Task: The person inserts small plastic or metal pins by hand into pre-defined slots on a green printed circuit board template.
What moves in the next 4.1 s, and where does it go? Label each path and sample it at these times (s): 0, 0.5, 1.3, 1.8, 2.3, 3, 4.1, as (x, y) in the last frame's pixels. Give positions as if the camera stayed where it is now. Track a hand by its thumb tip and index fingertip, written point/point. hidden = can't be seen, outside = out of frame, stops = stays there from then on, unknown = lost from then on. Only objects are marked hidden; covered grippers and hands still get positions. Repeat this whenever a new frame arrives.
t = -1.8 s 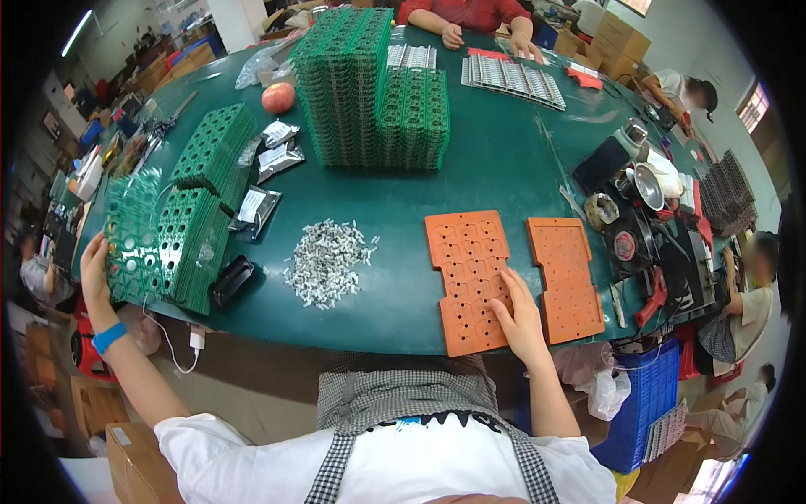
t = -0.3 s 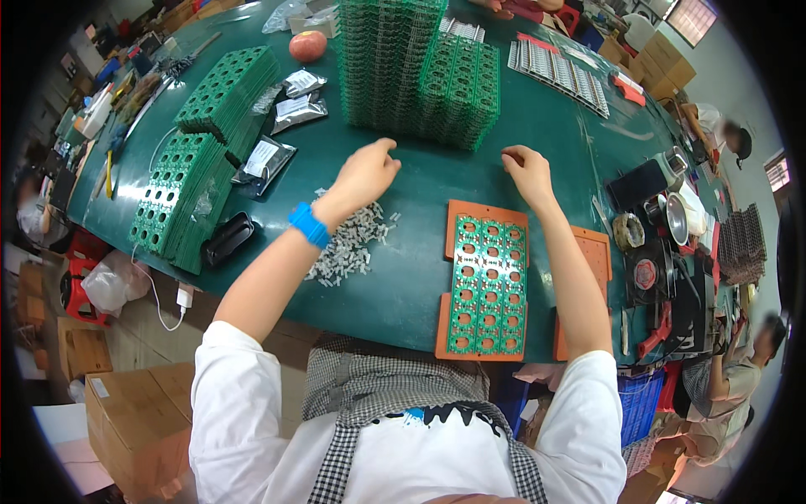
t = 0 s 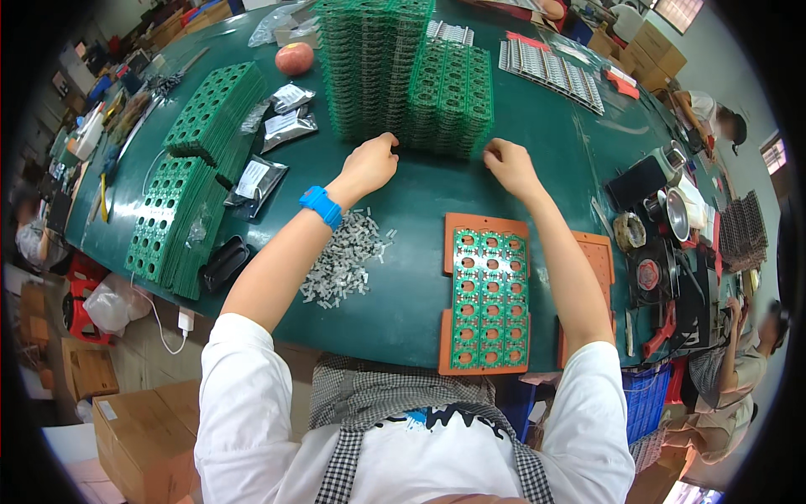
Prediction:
left hand: (392, 156)/(392, 144) (402, 155)/(397, 139) (411, 153)/(399, 142) (406, 147)/(400, 141) (427, 132)/(417, 132) (416, 163)/(408, 160) (462, 384)/(482, 339)
right hand: (485, 151)/(487, 152) (475, 146)/(485, 155) (478, 153)/(484, 160) (480, 151)/(486, 155) (498, 64)/(496, 68) (509, 97)/(513, 88) (488, 281)/(489, 247)

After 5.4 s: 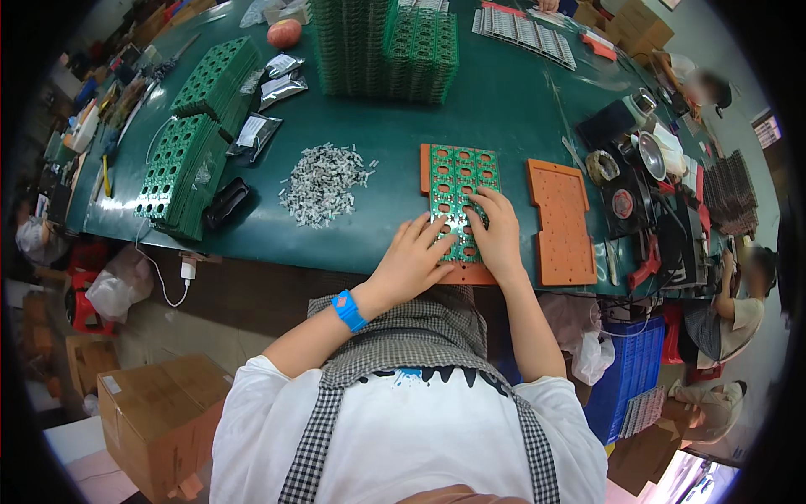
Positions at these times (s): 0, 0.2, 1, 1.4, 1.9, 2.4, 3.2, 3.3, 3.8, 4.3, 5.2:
green circuit board panel: (463, 204) (464, 213) (457, 209) (459, 219) (457, 215) (457, 208) (428, 217) stops
orange jig plate: (462, 213) (462, 216) (457, 212) (457, 220) (456, 218) (456, 211) (428, 221) stops
small white and black pin: hidden hidden hidden hidden hidden hidden hidden hidden (370, 197) (410, 177) (436, 171)
left hand: (449, 269)/(455, 239) (441, 279)/(450, 254) (435, 291)/(462, 250) (433, 253)/(450, 214) (431, 245)/(444, 201) (427, 288)/(438, 218) (349, 209)/(343, 197) (350, 204)/(345, 195) (363, 191)/(366, 192) (369, 191)/(365, 180) (390, 220)/(389, 205)
right hand: (472, 213)/(474, 197) (471, 229)/(475, 209) (491, 353)/(490, 362) (479, 326)/(476, 332) (485, 310)/(485, 312) (508, 273)/(517, 249) (455, 267)/(466, 239) (459, 264)/(469, 236) (390, 203)/(388, 190) (411, 181)/(412, 180) (440, 172)/(442, 170)

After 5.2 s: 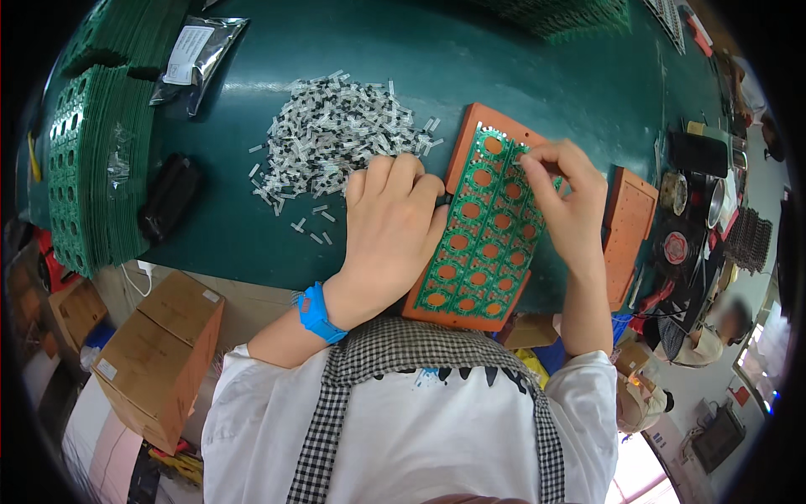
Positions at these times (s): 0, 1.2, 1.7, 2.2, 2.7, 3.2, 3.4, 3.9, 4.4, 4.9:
small white and black pin: (520, 155) (502, 129) (497, 134) hidden hidden hidden hidden hidden hidden hidden
small white and black pin: hidden hidden (423, 197) (458, 218) (490, 161) (489, 158) (485, 161) hidden hidden hidden
small white and black pin: hidden hidden hidden hidden hidden hidden (410, 174) (453, 214) (487, 192) (481, 199)
left hand: (434, 213)/(437, 193) (437, 199)/(434, 191) (406, 212)/(408, 201) (455, 209)/(471, 195) (410, 153)/(408, 138) (403, 169)/(409, 161) (399, 171)/(406, 159) (444, 204)/(460, 190) (407, 177)/(406, 163) (418, 196)/(420, 180)
right hand: (527, 162)/(530, 158) (512, 130)/(514, 128) (504, 139)/(512, 138) (461, 225)/(468, 215) (506, 165)/(503, 158) (496, 167)/(500, 160) (495, 177)/(495, 164) (449, 225)/(462, 205) (494, 194)/(497, 188) (488, 203)/(491, 198)

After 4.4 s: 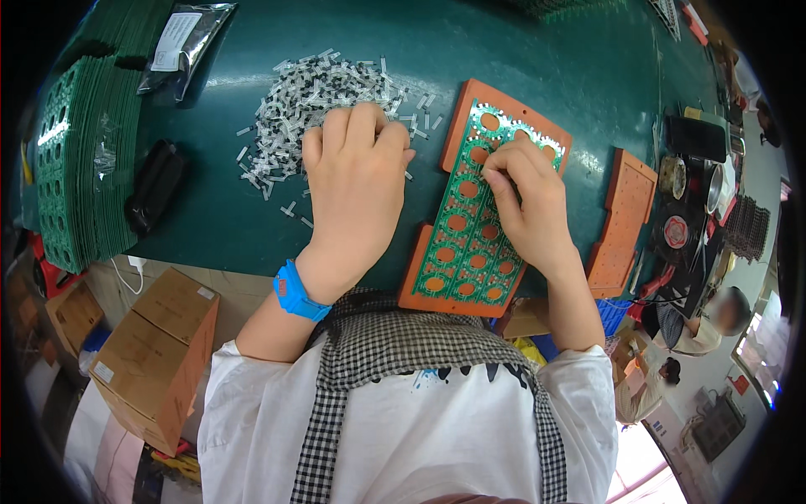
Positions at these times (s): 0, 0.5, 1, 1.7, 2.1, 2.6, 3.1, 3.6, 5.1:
small white and black pin: hidden hidden (442, 223) (469, 203) hidden hidden hidden hidden hidden
small white and black pin: hidden hidden hidden (426, 215) (443, 245) (460, 237) (454, 234) hidden hidden
small white and black pin: hidden hidden hidden hidden hidden hidden (420, 200) (447, 237) (478, 286)
left hand: (399, 157)/(398, 143) (412, 176)/(413, 159) (434, 224)/(447, 190) (415, 209)/(421, 195) (436, 233)/(444, 205) (388, 173)/(390, 163) (409, 202)/(413, 174) (437, 243)/(447, 198) (467, 297)/(482, 266)
right hand: (491, 173)/(494, 167) (484, 183)/(487, 177) (450, 225)/(448, 212) (472, 209)/(479, 201) (459, 248)/(457, 232) (463, 241)/(470, 236) (459, 249)/(461, 236) (450, 238)/(451, 225) (477, 288)/(482, 280)

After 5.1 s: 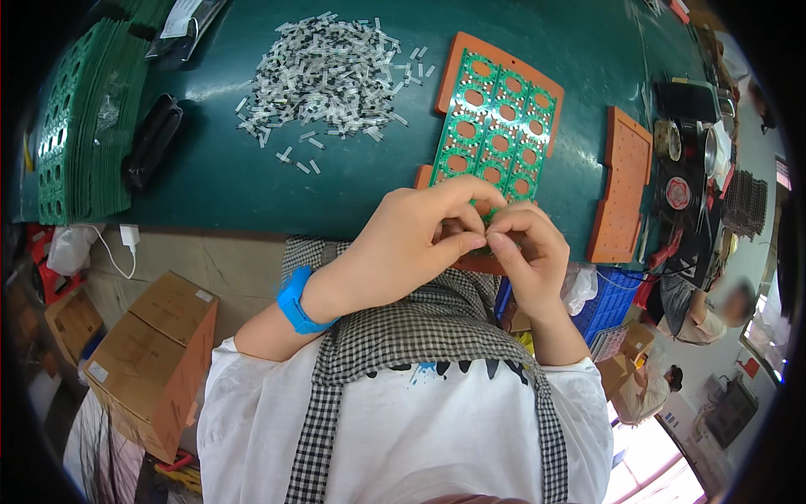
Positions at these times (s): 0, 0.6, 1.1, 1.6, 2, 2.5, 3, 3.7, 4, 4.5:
small white and black pin: (486, 236) (483, 226) (489, 219) hidden hidden hidden hidden hidden hidden hidden
small white and black pin: hidden hidden (391, 121) (463, 197) (461, 210) (495, 200) (492, 197) hidden hidden hidden
small white and black pin: hidden hidden hidden hidden hidden hidden (399, 122) (452, 169) (443, 150) (450, 173)
left hand: (475, 245)/(488, 211) (376, 120)/(371, 107) (384, 129)/(380, 118) (458, 200)/(469, 151) (453, 208)/(479, 171) (365, 139)/(362, 123) (383, 134)/(389, 117) (446, 174)/(458, 132) (421, 156)/(437, 124) (435, 175)/(453, 149)
right hand: (485, 240)/(490, 230) (486, 230)/(492, 225) (491, 234)/(492, 213) (470, 198)/(471, 172) (468, 215)/(477, 200) (501, 205)/(504, 198) (497, 200)/(501, 193) (460, 183)/(462, 160) (460, 151)/(459, 142) (457, 157)/(461, 140)

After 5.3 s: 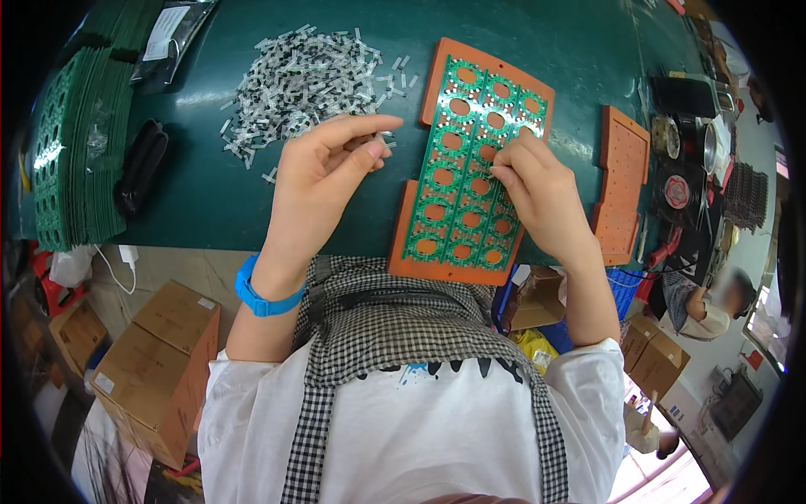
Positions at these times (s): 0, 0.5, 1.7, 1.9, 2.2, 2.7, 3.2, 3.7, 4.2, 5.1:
small white and black pin: hidden hidden (420, 180) (421, 181) (424, 184) (457, 214) (463, 205) (494, 181) (497, 142) (494, 134)
left hand: (375, 142)/(391, 127) (377, 145)/(393, 138) (411, 170)/(413, 128) unknown
right hand: (496, 170)/(500, 162) (487, 176)/(495, 165) (490, 174)/(502, 169) (488, 173)/(501, 168) (484, 182)/(495, 175) (462, 218)/(462, 202) (476, 204)/(477, 197) (495, 184)/(496, 179) (504, 147)/(510, 141) (503, 140)/(499, 124)

